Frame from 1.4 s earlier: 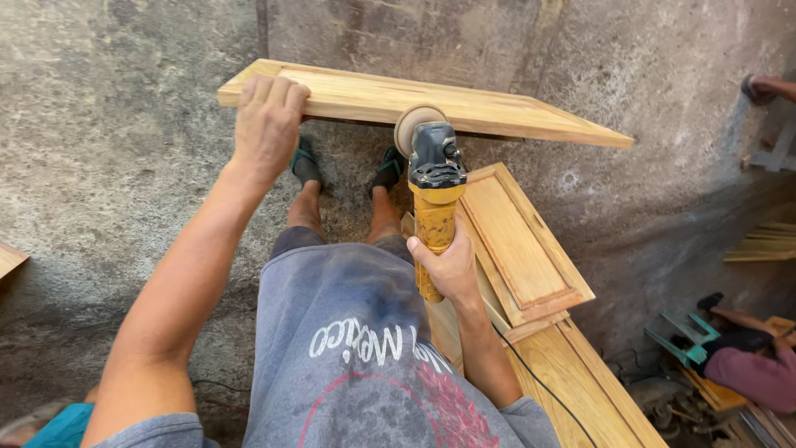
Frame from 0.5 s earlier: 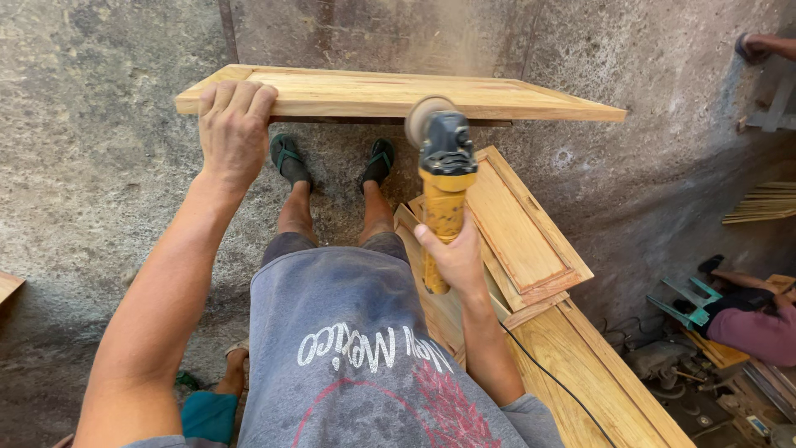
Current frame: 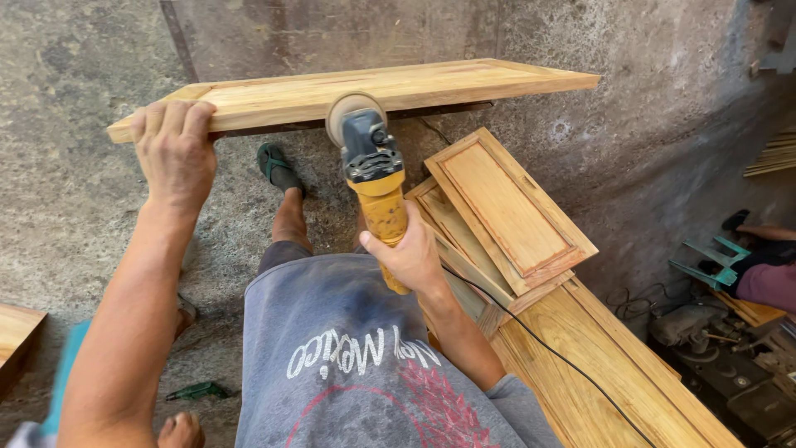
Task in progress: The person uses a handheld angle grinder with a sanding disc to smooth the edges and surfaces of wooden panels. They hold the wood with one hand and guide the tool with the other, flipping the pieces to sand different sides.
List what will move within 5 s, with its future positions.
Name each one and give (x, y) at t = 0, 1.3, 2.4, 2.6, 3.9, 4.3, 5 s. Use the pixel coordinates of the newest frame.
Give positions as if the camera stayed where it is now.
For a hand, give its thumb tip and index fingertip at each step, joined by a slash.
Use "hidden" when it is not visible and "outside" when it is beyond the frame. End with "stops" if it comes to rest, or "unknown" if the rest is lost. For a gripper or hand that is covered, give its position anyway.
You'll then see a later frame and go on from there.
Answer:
yellow and black angle grinder: (377, 187) (504, 151) (537, 144) (587, 140) (655, 192) (647, 213) (670, 223)
large wooden door panel with dark knots: (354, 91) (398, 69) (385, 66) (384, 66) (408, 53) (481, 51) outside
left hand: (202, 122)/(206, 117) (351, 88)/(357, 78) (308, 92)/(321, 83) (303, 93)/(316, 83) (424, 67)/(423, 46) (545, 28)/(538, 13) outside
right hand: (366, 236)/(389, 206) (486, 188)/(500, 170) (524, 182)/(536, 166) (564, 169)/(571, 159) (620, 210)/(623, 200) (610, 231)/(610, 222) (615, 249)/(617, 234)

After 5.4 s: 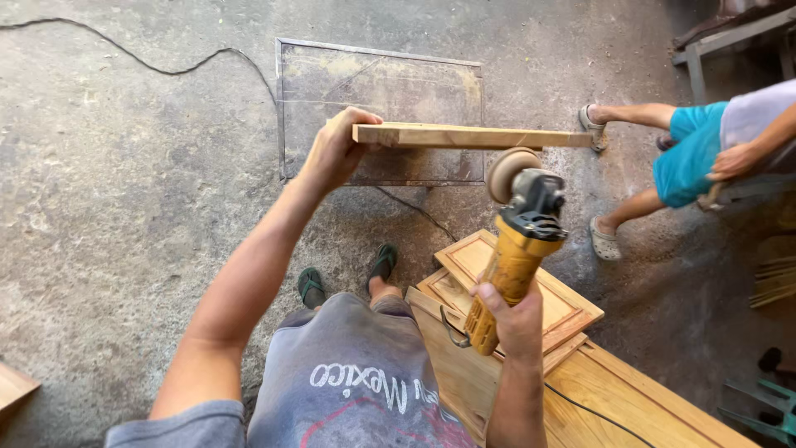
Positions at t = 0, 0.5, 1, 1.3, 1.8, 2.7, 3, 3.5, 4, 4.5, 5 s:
yellow and black angle grinder: (522, 245) (408, 252) (393, 254) (386, 254) (408, 265) (429, 265) (373, 262) (474, 264) (482, 272) (472, 266) (504, 265)
large wooden door panel with dark knots: (460, 137) (411, 143) (409, 141) (411, 143) (416, 148) (425, 151) (432, 152) (434, 155) (431, 152) (446, 157) (453, 154)
left hand: (374, 135)/(372, 125) (361, 165)/(355, 148) (366, 169)/(354, 150) (369, 175)/(354, 151) (363, 169)/(359, 152) (363, 169)/(360, 157) (377, 185)/(367, 164) (364, 171)/(360, 161) (367, 168)/(364, 142) (381, 181)/(380, 164) (382, 184)/(382, 175)
right hand: (483, 287)/(490, 272) (384, 299)/(402, 266) (366, 300)/(385, 269) (360, 302)/(385, 264) (378, 306)/(400, 275) (398, 304)/(418, 275) (357, 308)/(384, 275) (442, 302)/(456, 279) (450, 307)/(465, 284) (447, 308)/(461, 276) (475, 303)/(486, 279)

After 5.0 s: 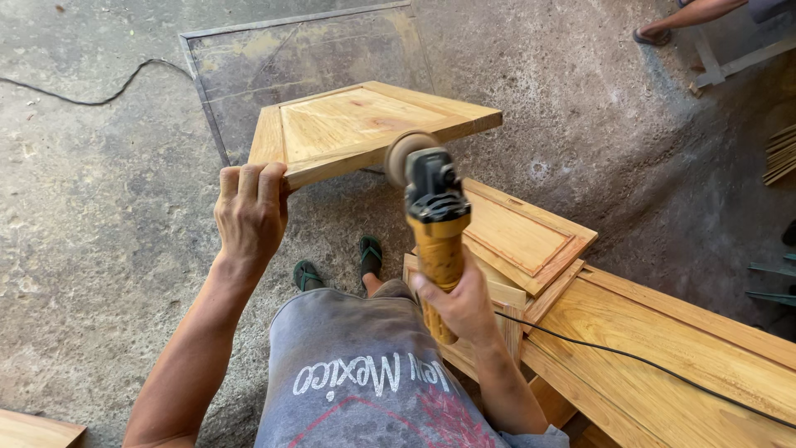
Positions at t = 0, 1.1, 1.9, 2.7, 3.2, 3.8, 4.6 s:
yellow and black angle grinder: (438, 231) (487, 238) (482, 234) (454, 222) (471, 213) (500, 207) (480, 205)
large wooden door panel with dark knots: (354, 126) (357, 132) (369, 129) (379, 118) (377, 116) (374, 116) (352, 87)
left hand: (287, 178)/(280, 170) (343, 164)/(327, 158) (352, 174)/(340, 164) (355, 165)/(341, 158) (345, 164)/(337, 155) (341, 161)/(330, 151) (271, 114)/(278, 86)
right hand: (413, 280)/(425, 250) (459, 280)/(469, 255) (459, 271)/(469, 244) (445, 263)/(456, 231) (462, 252)/(470, 226) (481, 246)/(489, 217) (458, 257)/(463, 230)

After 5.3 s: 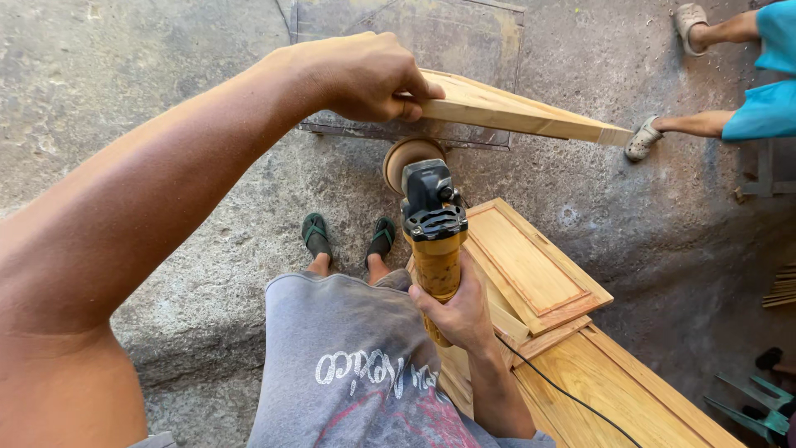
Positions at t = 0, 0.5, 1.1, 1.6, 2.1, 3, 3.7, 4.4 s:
yellow and black angle grinder: (435, 245) (416, 239) (412, 236) (429, 233) (422, 237) (472, 237) (560, 244) (641, 195)
large wooden door panel with dark knots: (488, 106) (456, 94) (451, 95) (451, 92) (453, 93) (450, 89) (477, 84) outside
left hand: (411, 110)/(440, 96) (413, 129)/(442, 115) (415, 132)/(440, 117) (412, 128)/(441, 114) (416, 130)/(442, 115) (394, 129)/(409, 109) (398, 131)/(411, 106) outside
right hand: (412, 289)/(432, 253) (397, 279)/(420, 251) (393, 274)/(418, 245) (407, 275)/(432, 248) (402, 279)/(428, 251) (450, 279)/(468, 251) (536, 282)/(549, 255) (602, 216)/(602, 210)

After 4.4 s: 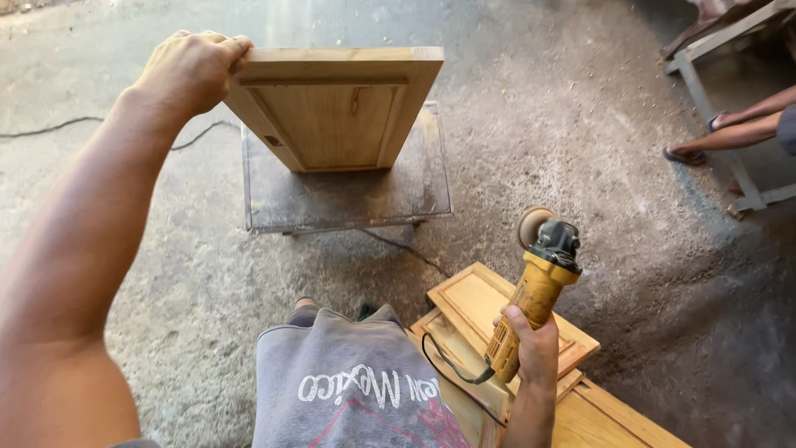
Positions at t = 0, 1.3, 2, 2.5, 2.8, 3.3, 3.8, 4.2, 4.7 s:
yellow and black angle grinder: (542, 283) (612, 259) (587, 235) (584, 248) (580, 257) (585, 282) (570, 302) (534, 298) (482, 253)
large wooden door panel with dark knots: (333, 119) (284, 111) (228, 132) (195, 125) (203, 98) (191, 104) (228, 123) (314, 147) (337, 196)
left hand: (231, 59)/(249, 42) (362, 76)/(341, 57) (154, 108)/(140, 90) (218, 131)/(204, 108) (243, 104)/(242, 91) (270, 105)/(270, 100) (240, 110)/(235, 107) (290, 182)/(296, 175) (308, 265)/(318, 248)
right hand: (513, 310)/(516, 301) (581, 270)/(577, 268) (565, 252)/(561, 247) (558, 263)/(556, 257) (555, 271)/(550, 267) (554, 291)/(550, 287) (543, 309)/(542, 306) (507, 317)/(510, 317) (465, 275)/(470, 271)

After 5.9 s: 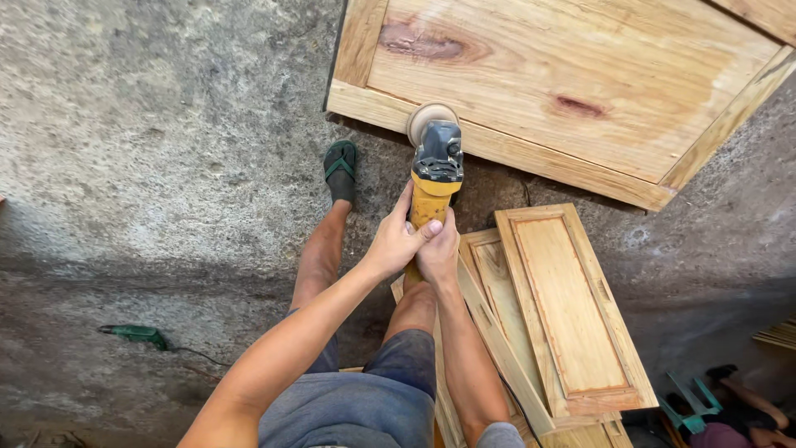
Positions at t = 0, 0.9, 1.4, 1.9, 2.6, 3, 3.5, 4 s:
yellow and black angle grinder: (434, 189) (388, 168) (379, 166) (391, 148) (374, 177) (431, 194) (508, 208) (553, 227)
left hand: (439, 227)/(412, 180) (396, 192)/(372, 155) (388, 189)/(369, 152) (398, 184)/(375, 148) (387, 207)/(369, 171) (438, 224)/(414, 184) (520, 236)/(492, 195) (555, 254)/(534, 207)
right hand: (410, 225)/(430, 208) (371, 201)/(392, 183) (366, 203)/(388, 184) (374, 189)/(396, 175) (365, 214)/(387, 199) (406, 223)/(428, 213) (478, 231)/(496, 223) (516, 243)/(535, 224)

